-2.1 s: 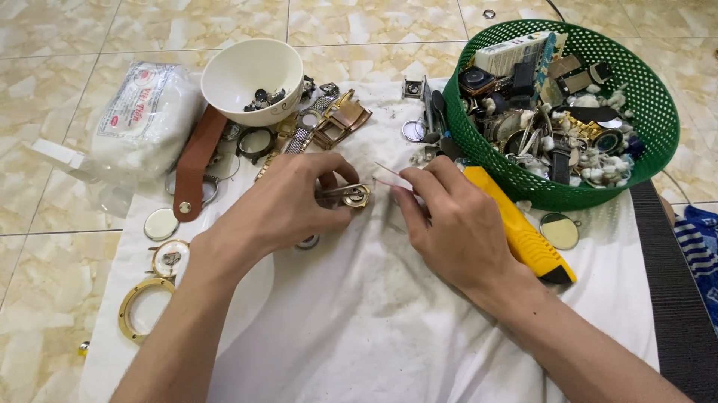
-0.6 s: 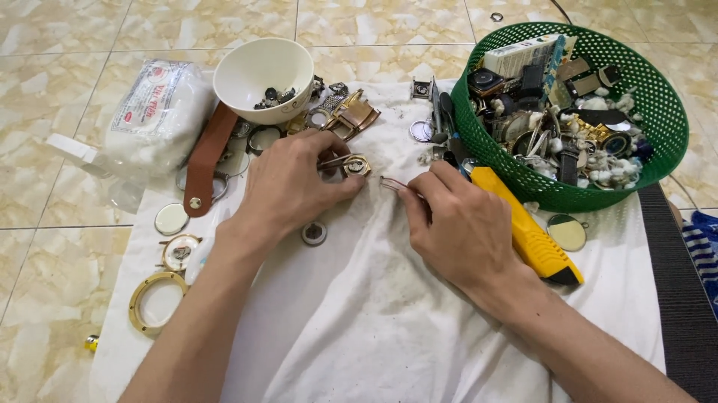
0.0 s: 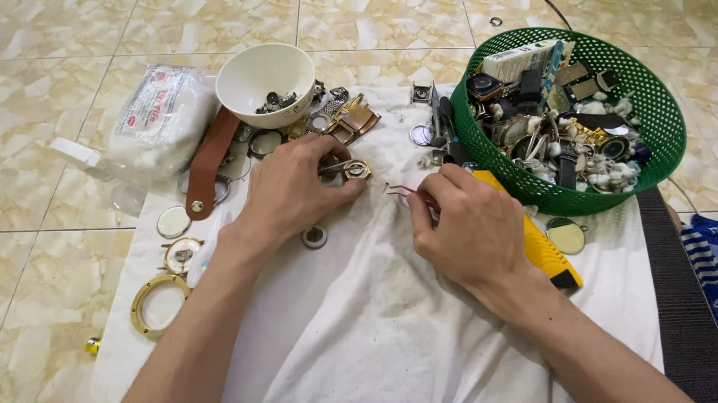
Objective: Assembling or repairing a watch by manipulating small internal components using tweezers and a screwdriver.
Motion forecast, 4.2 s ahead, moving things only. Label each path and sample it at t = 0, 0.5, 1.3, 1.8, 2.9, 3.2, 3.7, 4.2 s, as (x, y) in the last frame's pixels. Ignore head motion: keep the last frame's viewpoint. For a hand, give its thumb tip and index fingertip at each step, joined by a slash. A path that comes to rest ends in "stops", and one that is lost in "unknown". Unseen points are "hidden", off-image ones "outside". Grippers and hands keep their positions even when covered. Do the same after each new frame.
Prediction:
pink curved tweezers: (415, 195) (409, 193) (385, 218) (344, 238) (394, 182) stops
left hand: (358, 186)/(340, 161) (359, 188)/(339, 164) (357, 191)/(348, 160) (358, 191)/(345, 162) (344, 195)/(344, 165) stops
right hand: (416, 195)/(427, 203) (408, 192)/(416, 196) (383, 217)/(386, 224) (348, 239)/(356, 244) (386, 184)/(395, 181) stops

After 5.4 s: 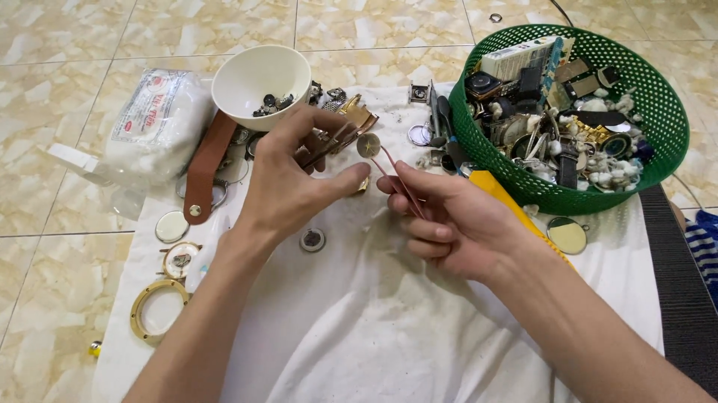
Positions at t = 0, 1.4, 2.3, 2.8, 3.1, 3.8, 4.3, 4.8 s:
small gold watch case: (361, 186) (361, 186) (361, 186) (361, 186) (361, 186) (356, 177) (359, 169) (359, 169)
pink curved tweezers: (404, 188) (426, 177) (402, 182) (402, 185) (402, 184) (407, 189) (400, 200) (403, 176)
silver metal tweezers: (325, 147) (316, 150) (329, 188) (330, 188) (330, 188) (342, 161) (351, 141) (333, 138)
round watch movement with dial: (368, 146) (343, 160) (353, 209) (351, 209) (351, 211) stops
left hand: (361, 173)/(353, 132) (345, 175)/(345, 142) (357, 231)/(347, 188) (353, 231)/(345, 196) (351, 233)/(348, 197) (353, 194)/(355, 161) (342, 139)/(352, 156) (342, 143)/(348, 138)
right hand: (406, 164)/(388, 186) (424, 153)/(403, 175) (395, 184)/(391, 179) (394, 187)/(392, 181) (393, 188)/(390, 180) (395, 188)/(397, 182) (386, 203)/(390, 198) (395, 177)/(399, 174)

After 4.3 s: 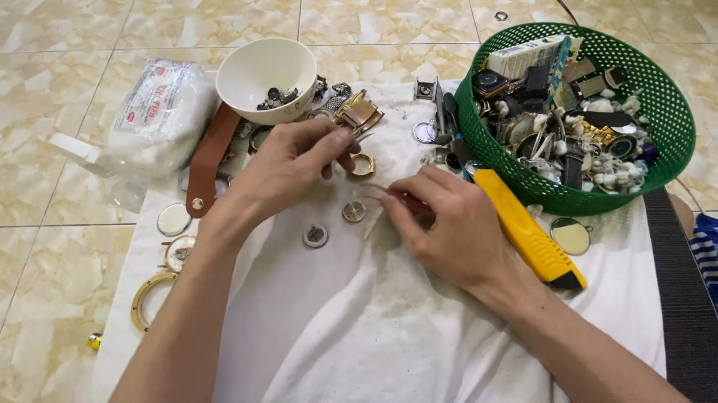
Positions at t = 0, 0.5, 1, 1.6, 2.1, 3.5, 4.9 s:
small gold watch case: (361, 166) (361, 166) (361, 172) (365, 157) (369, 144) (387, 185) (390, 190)
pink curved tweezers: (402, 199) (405, 175) (405, 178) (409, 162) (407, 169) (421, 140) (411, 161)
silver metal tweezers: (353, 139) (335, 136) (338, 139) (337, 134) (331, 133) (352, 180) hidden
left hand: (345, 137)/(354, 154) (344, 141)/(350, 136) (343, 139)/(350, 141) (361, 175)/(351, 125) (364, 162)/(350, 131) (380, 200)/(349, 190) (365, 150)/(353, 153)
right hand: (388, 201)/(392, 196) (398, 176)/(401, 173) (393, 177)/(398, 176) (408, 165)/(405, 160) (403, 171)/(404, 161) (427, 155)/(430, 138) (401, 168)/(404, 157)

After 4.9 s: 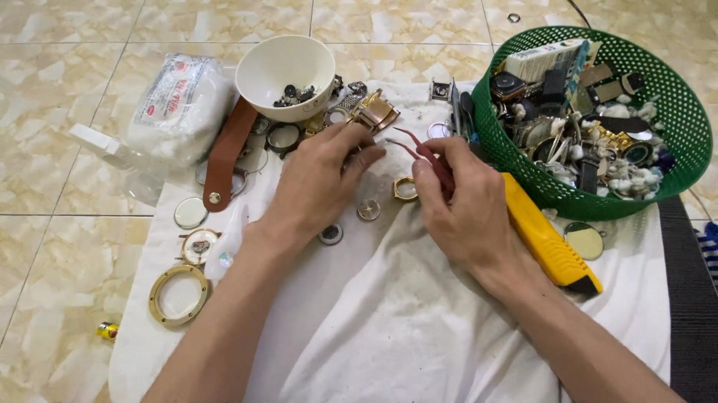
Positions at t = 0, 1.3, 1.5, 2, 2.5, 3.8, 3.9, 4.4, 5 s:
pink curved tweezers: (430, 158) hidden hidden (412, 162) stops
silver metal tweezers: hidden (386, 138) (367, 143) (212, 147) (180, 146) (215, 157) (213, 154) (228, 141) (234, 134)
plastic bag of cotton wool: (179, 107) (179, 107) (179, 107) (179, 107) (176, 100) (177, 101) (176, 98) (162, 96) (162, 96)
left hand: (384, 145)/(370, 147) (361, 128)/(372, 121) (341, 133)/(338, 126) (107, 125)/(99, 105) (123, 129)/(141, 94) (119, 98)/(180, 107) (120, 97)/(180, 106) (181, 146)/(188, 95) (165, 107)/(185, 120)
right hand: (419, 164)/(421, 154) (400, 152)/(394, 145) (383, 148)/(370, 147) (223, 156)/(221, 150) (201, 159)/(220, 158) (232, 171)/(224, 174) (231, 170)/(221, 174) (242, 155)/(235, 160) (249, 147)/(240, 150)

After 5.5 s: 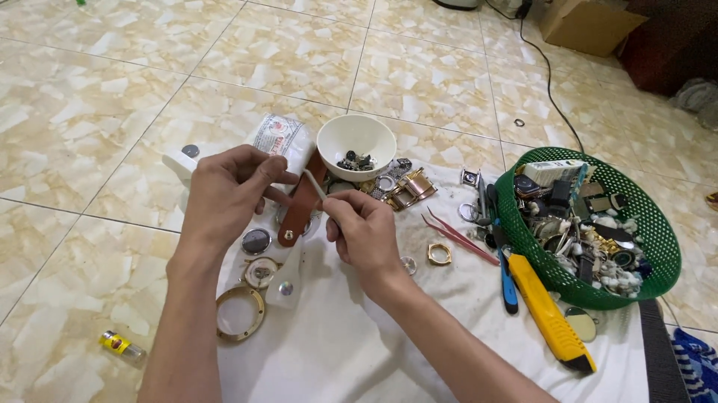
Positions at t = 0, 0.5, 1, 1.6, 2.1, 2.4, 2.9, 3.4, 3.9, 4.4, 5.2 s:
silver metal tweezers: (317, 189) (318, 190) (293, 176) (286, 177) (292, 177) (284, 180) (278, 176) (273, 176) (248, 189) (225, 189) (225, 189)
small cotton wad: hidden hidden hidden (264, 160) (270, 161) (257, 157) (250, 150) (250, 153) (234, 175) (214, 177) (214, 177)
left hand: (281, 159)/(283, 172) (261, 155)/(269, 149) (276, 167)/(271, 159) (264, 162)/(256, 156) (272, 162)/(260, 162) (242, 148)/(255, 144) (238, 144)/(257, 144) (239, 143)/(257, 143) (197, 198)/(159, 164) (222, 186)/(170, 140) (224, 192)/(177, 143)
right hand: (329, 206)/(319, 206) (327, 205)/(317, 206) (306, 195)/(295, 194) (295, 194)/(286, 192) (302, 195)/(293, 195) (294, 192)/(284, 188) (285, 189)/(283, 183) (278, 194)/(273, 190) (259, 204)/(254, 206) (233, 204)/(233, 205) (236, 206)/(233, 211)

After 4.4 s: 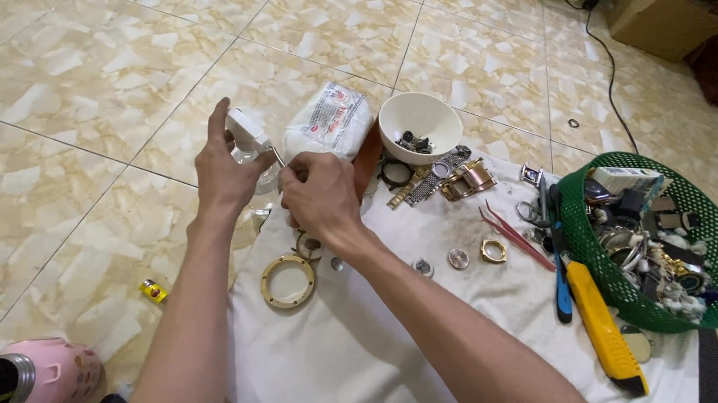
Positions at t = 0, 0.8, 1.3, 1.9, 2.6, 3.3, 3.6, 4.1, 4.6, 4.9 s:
small gold watch case: (494, 250) (494, 250) (494, 250) (494, 250) (494, 250) (486, 240) (484, 245) (487, 248) (488, 246) (491, 232)
silver metal tweezers: (279, 159) (280, 159) (279, 158) (401, 182) (541, 265) (523, 263) (527, 262) (523, 273) (544, 269) (546, 267)
small cotton wad: (270, 144) (271, 145) (270, 144) (385, 158) (516, 239) (501, 241) (502, 243) (498, 255) (517, 243) (523, 240)
left hand: (271, 156)/(225, 103) (272, 163)/(232, 106) (271, 163)/(233, 105) (269, 155)/(241, 83) (481, 270)/(473, 222) (491, 258)/(487, 228) (487, 262)/(482, 234) (490, 270)/(488, 235) (489, 263)/(489, 237) (491, 251)/(493, 227)
right hand: (287, 175)/(284, 176) (290, 177)/(284, 182) (290, 177)/(283, 180) (410, 201)/(402, 202) (542, 271)/(539, 264) (531, 275)/(523, 267) (539, 271)/(530, 259) (533, 280)/(523, 269) (561, 277)/(550, 268) (561, 278)/(551, 266)

